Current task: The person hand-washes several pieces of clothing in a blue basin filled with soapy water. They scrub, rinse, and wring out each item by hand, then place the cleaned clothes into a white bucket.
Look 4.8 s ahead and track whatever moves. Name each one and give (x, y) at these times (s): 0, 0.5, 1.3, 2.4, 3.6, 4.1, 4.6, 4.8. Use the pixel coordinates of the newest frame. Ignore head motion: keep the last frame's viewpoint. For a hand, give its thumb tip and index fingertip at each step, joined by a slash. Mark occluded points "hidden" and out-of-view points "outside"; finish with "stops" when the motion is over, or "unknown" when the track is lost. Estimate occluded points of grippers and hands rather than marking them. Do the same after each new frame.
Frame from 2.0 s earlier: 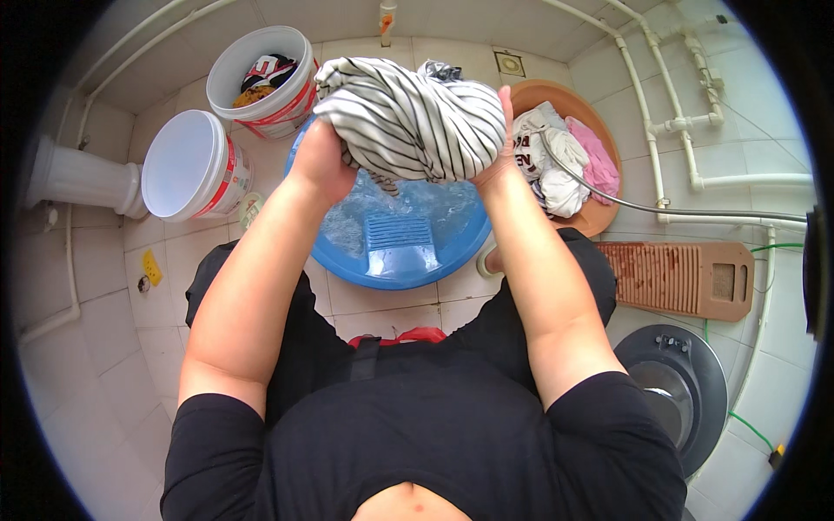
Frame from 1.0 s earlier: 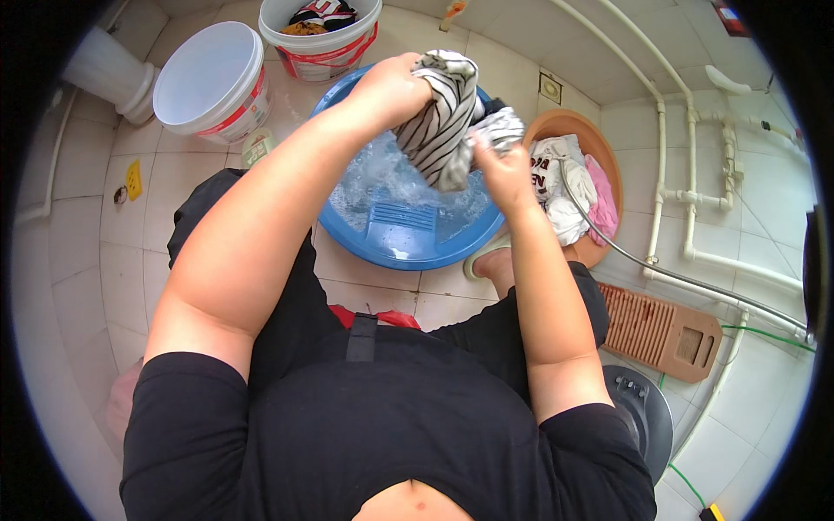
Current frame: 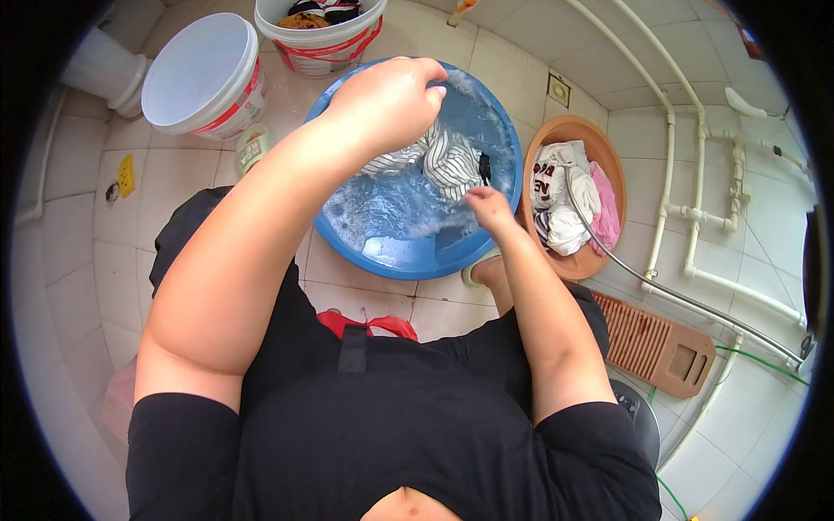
black-and-white striped garment: (440, 156) (464, 138) (484, 143) (474, 142) (451, 196) (611, 105) (431, 91) (385, 96)
left hand: (437, 89)/(436, 75) (447, 95)/(433, 77) (489, 92)/(475, 77) (467, 103)/(455, 86) (488, 100)/(477, 84) (471, 89)/(462, 76) (461, 103)/(450, 89) (456, 113)/(445, 97)
right hand: (465, 197)/(468, 194) (438, 187)/(454, 166) (539, 149)/(527, 141) (452, 188)/(451, 162) (481, 225)/(489, 212) (739, 107)/(745, 89) (493, 134)/(495, 120) (444, 182)/(454, 161)

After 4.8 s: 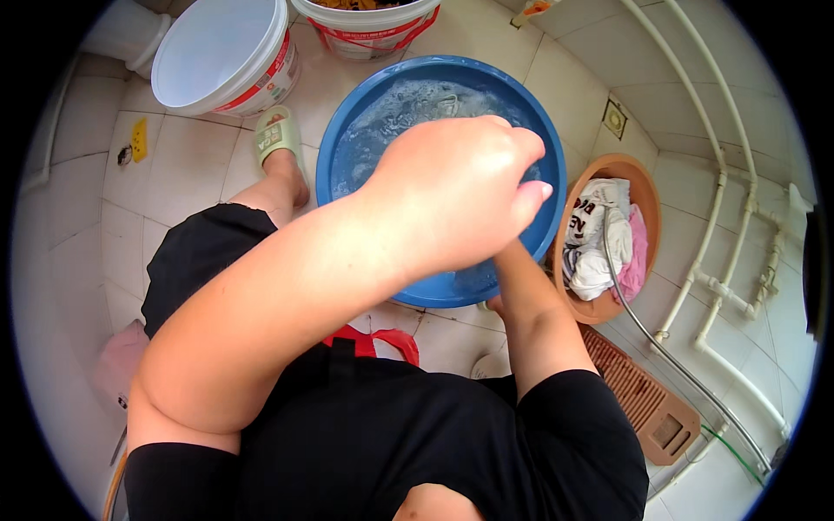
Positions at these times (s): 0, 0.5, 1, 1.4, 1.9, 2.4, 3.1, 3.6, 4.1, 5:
black-and-white striped garment: (437, 109) (428, 131) (600, 203) (693, 237) (525, 131) (502, 155) (491, 182) (470, 196) (431, 231) outside
left hand: (526, 186)/(515, 153) (532, 210)/(527, 175) (468, 189)/(482, 155) (536, 193)/(564, 135) (572, 136)/(593, 129) (538, 221)/(567, 198) (522, 165)/(530, 162) (482, 186)/(478, 164) (415, 220)/(418, 206) (602, 213)/(605, 201)
right hand: (480, 202)/(494, 180) (471, 247)/(467, 238) (664, 272)/(678, 242) unknown

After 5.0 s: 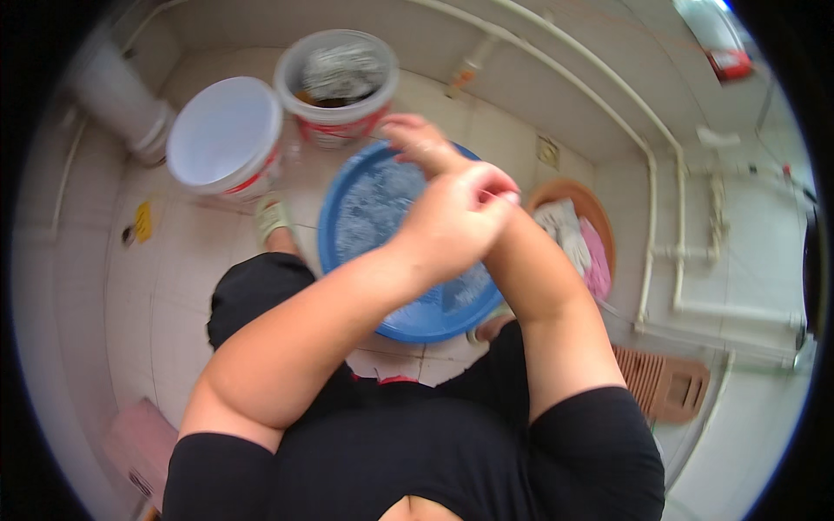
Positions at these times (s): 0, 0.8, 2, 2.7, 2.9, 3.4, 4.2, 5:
plain white garment: (573, 250) (556, 290) (487, 198) (480, 224) (489, 209) (458, 235) stops
left hand: (509, 198)/(512, 193) (523, 208)/(524, 218) (496, 184)/(503, 193) (488, 179)/(494, 190) (495, 187)/(499, 197) (489, 214)/(487, 220) (467, 225)/(463, 232) (452, 157)/(461, 161)
right hand: (391, 128)/(391, 121) (571, 266)/(581, 266) (464, 235)/(468, 212) (454, 282)/(451, 279) (450, 253)/(445, 246) (484, 197)/(476, 186) (475, 177)/(458, 182) (525, 170)/(506, 163)

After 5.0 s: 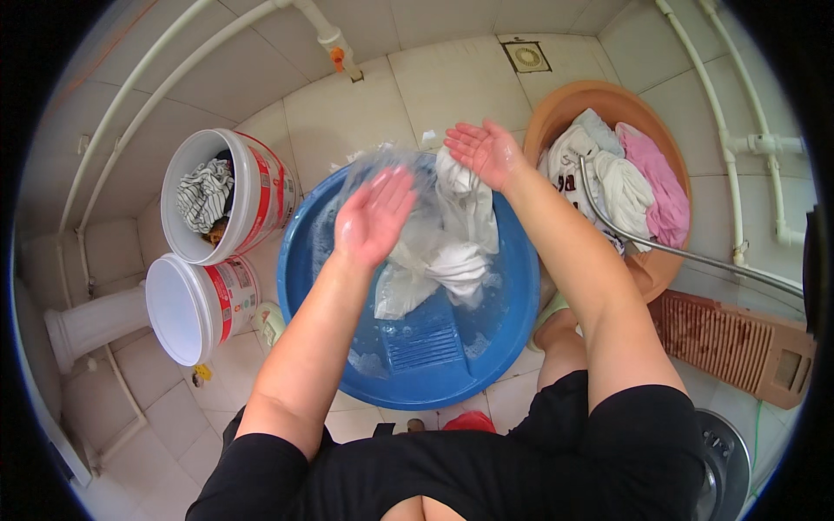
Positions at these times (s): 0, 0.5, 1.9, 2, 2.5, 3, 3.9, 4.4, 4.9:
plain white garment: (440, 241) (435, 243) (413, 254) (410, 244) (400, 248) (442, 250) (448, 272) (478, 236) (465, 269)
left hand: (365, 188)/(387, 177) (357, 239)/(356, 234) (378, 231)/(401, 227) (363, 231)/(370, 229) (350, 275)/(340, 270) (336, 274)/(330, 253) (260, 356)/(285, 335) (271, 348)/(296, 334) (254, 356)/(285, 342)
right hand: (484, 120)/(455, 127) (452, 151)/(450, 150) (395, 232)/(401, 211) (416, 223)/(423, 192) (432, 239)/(435, 223) (467, 305)/(471, 275) (465, 279)/(459, 252) (465, 267)/(470, 252) (477, 248)/(467, 238)

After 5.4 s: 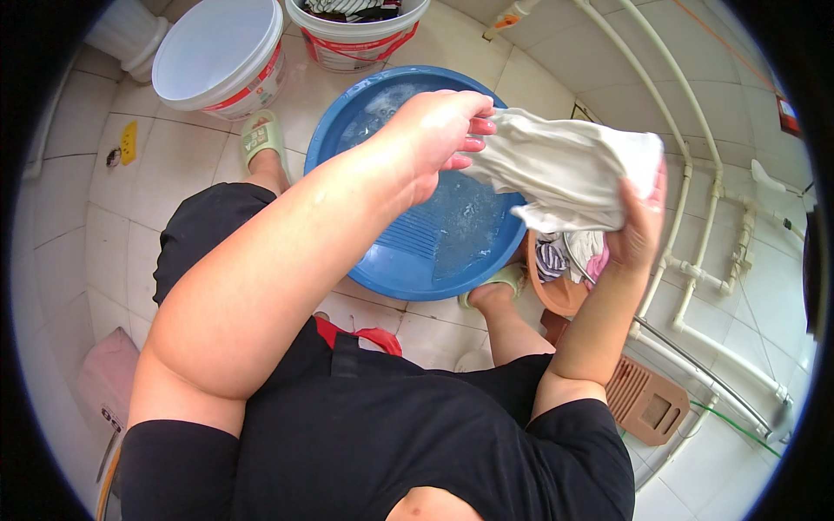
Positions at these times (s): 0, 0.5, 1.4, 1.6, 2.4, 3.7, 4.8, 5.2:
plain white garment: (567, 167) (467, 194) (597, 194) (581, 194) (517, 169) (463, 178) (475, 200) (589, 223)
left hand: (490, 98)/(493, 116) (485, 103)/(489, 120) (487, 186)/(493, 136) (504, 172)/(502, 158) (491, 92)/(521, 110) (488, 109)/(484, 109) (520, 137)/(513, 136) (491, 194)/(502, 149)
right hand: (626, 179)/(640, 148) (455, 220)/(461, 208) (686, 275)/(701, 279) (667, 258)/(676, 248) (595, 167)/(565, 146) (489, 212)/(494, 207) (501, 181)/(506, 180) (682, 252)/(681, 231)

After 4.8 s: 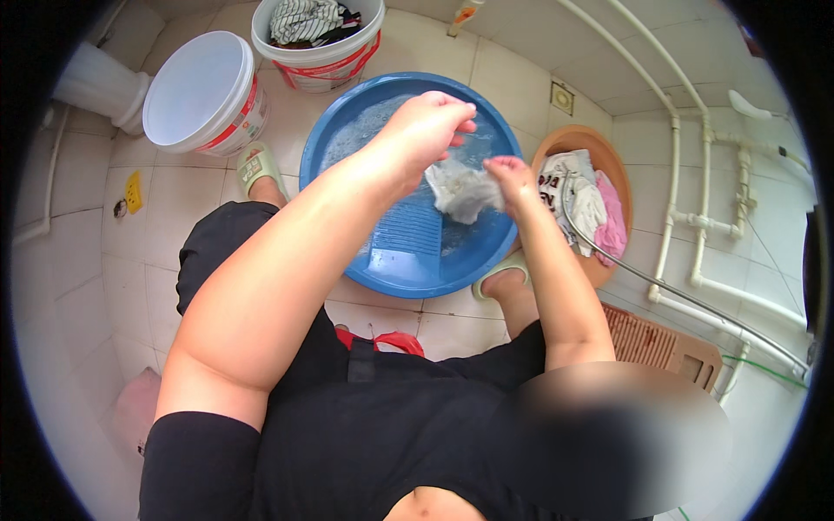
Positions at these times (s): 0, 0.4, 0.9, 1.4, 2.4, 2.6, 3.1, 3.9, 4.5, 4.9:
plain white garment: (463, 189) (552, 166) (475, 138) (461, 141) (433, 177) (451, 138) outside (358, 10) stops
off-white garment: (585, 206) (585, 206) (585, 206) (585, 206) (585, 206) (585, 206) (585, 206) (585, 200) (585, 203) (614, 178)
left hand: (473, 113)/(470, 115) (466, 175)/(467, 131) (501, 171)/(500, 139) (460, 100)/(481, 111) (453, 156)/(443, 157) (422, 91)/(454, 97) (324, 31)/(306, 25) (463, 114)/(472, 127) (475, 117)/(481, 133) (471, 119)/(476, 134)
right hand: (483, 165)/(489, 164) (656, 179)/(647, 157) (533, 151)/(481, 150) (549, 154)/(522, 129) (460, 199)/(461, 185) (508, 134)/(471, 126) outside (586, 201)/(590, 201) (571, 224)/(597, 217) (642, 185)/(634, 170)

